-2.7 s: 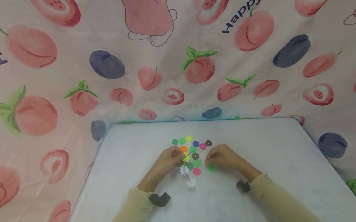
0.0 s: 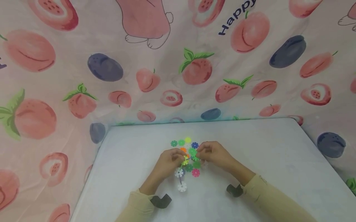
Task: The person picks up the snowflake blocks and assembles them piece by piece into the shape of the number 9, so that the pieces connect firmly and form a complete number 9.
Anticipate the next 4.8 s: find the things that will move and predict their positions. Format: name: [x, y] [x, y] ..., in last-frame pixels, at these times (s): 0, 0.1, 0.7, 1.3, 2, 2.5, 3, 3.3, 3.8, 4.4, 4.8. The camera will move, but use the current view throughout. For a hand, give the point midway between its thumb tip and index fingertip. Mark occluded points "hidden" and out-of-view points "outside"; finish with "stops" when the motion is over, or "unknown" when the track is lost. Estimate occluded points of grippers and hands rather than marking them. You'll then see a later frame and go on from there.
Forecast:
green snowflake block: [194, 154] [194, 154] [193, 152] [188, 147] [183, 147] [183, 147] [184, 149] [185, 150] [185, 150] [187, 153] [189, 155]
white snowflake block: [204, 165] [204, 165] [204, 165] [204, 165] [204, 165] [204, 165] [204, 164] [203, 160] [201, 157] [198, 153] [197, 153]
left hand: [187, 157] [187, 156] [186, 156] [183, 155] [180, 152] [181, 153] [182, 153] [182, 153] [183, 154] [185, 157] [187, 158]
right hand: [197, 154] [197, 154] [196, 153] [201, 151] [204, 156] [205, 164] [207, 164] [207, 161] [203, 159] [200, 154] [199, 155]

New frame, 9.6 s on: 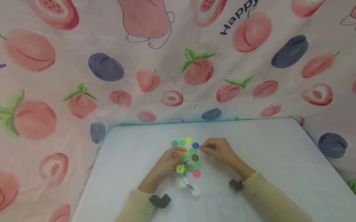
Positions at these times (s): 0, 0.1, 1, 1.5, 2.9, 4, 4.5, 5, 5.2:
multicolored snowflake block chain: [180, 170] [181, 171] [186, 174] [180, 173] [177, 169] [176, 172] [178, 172] [175, 177] [175, 176]
brown snowflake block: hidden hidden [209, 143] [204, 148] [195, 154] [194, 153] [195, 155] stops
right hand: [201, 149] [203, 148] [208, 144] [204, 147] [197, 155] stops

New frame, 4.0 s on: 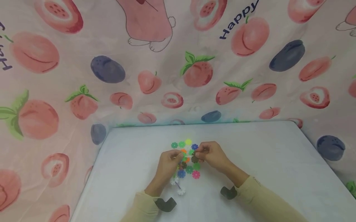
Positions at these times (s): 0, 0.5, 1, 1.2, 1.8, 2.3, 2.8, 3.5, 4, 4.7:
green snowflake block: [184, 157] [185, 158] hidden hidden hidden hidden hidden [182, 160] [179, 161] [177, 162]
brown snowflake block: [194, 155] [195, 156] [197, 156] [197, 156] [195, 157] [195, 156] [193, 152] [190, 151] [185, 151] [183, 151]
white snowflake block: [203, 159] [203, 159] [203, 159] [203, 159] [203, 159] [203, 159] [203, 159] [203, 159] [201, 158] [194, 156]

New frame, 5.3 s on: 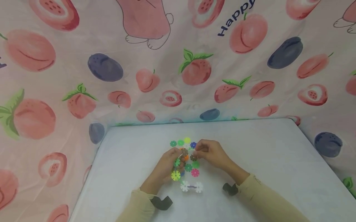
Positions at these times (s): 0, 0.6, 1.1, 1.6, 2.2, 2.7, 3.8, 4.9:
white snowflake block: [191, 153] [190, 153] [190, 154] [189, 154] [182, 149] [183, 151] [184, 154] [185, 156]
pink snowflake block: [199, 148] [199, 148] [199, 148] [199, 148] [199, 148] [199, 150] [195, 154] [191, 156]
right hand: [195, 153] [193, 154] [193, 156] [193, 157] [200, 144] [201, 149] [197, 153] [192, 155]

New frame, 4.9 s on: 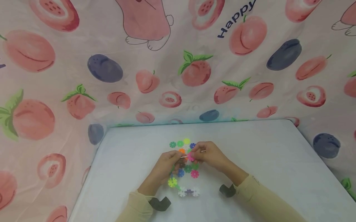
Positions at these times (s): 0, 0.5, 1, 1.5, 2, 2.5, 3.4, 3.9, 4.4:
multicolored snowflake block chain: [172, 182] [172, 182] [175, 178] [187, 174] [190, 171] [191, 171] [196, 177] [194, 182] [186, 186]
green snowflake block: hidden hidden [170, 167] [176, 167] [178, 166] [178, 167] [183, 172] [181, 175] [176, 176]
white snowflake block: hidden hidden [171, 159] [171, 158] [174, 158] [174, 159] [179, 163] [179, 165] [175, 167]
white snowflake block: [184, 157] [184, 157] [176, 150] [172, 148] [171, 148] [171, 148] [179, 154] stops
pink snowflake block: [190, 157] [190, 157] [183, 147] [176, 143] [176, 143] [176, 143] [181, 148] [183, 150] [182, 152]
green snowflake block: [195, 166] [195, 166] [195, 166] [195, 166] hidden hidden [196, 146] [190, 149] [188, 151]
left hand: [185, 155] [186, 155] [177, 148] [174, 146] [175, 146] [174, 144] [180, 149] [182, 150] [182, 153]
right hand: [191, 156] [191, 155] [194, 152] [196, 163] [196, 164] [199, 162] [199, 146] [193, 149] [191, 153]

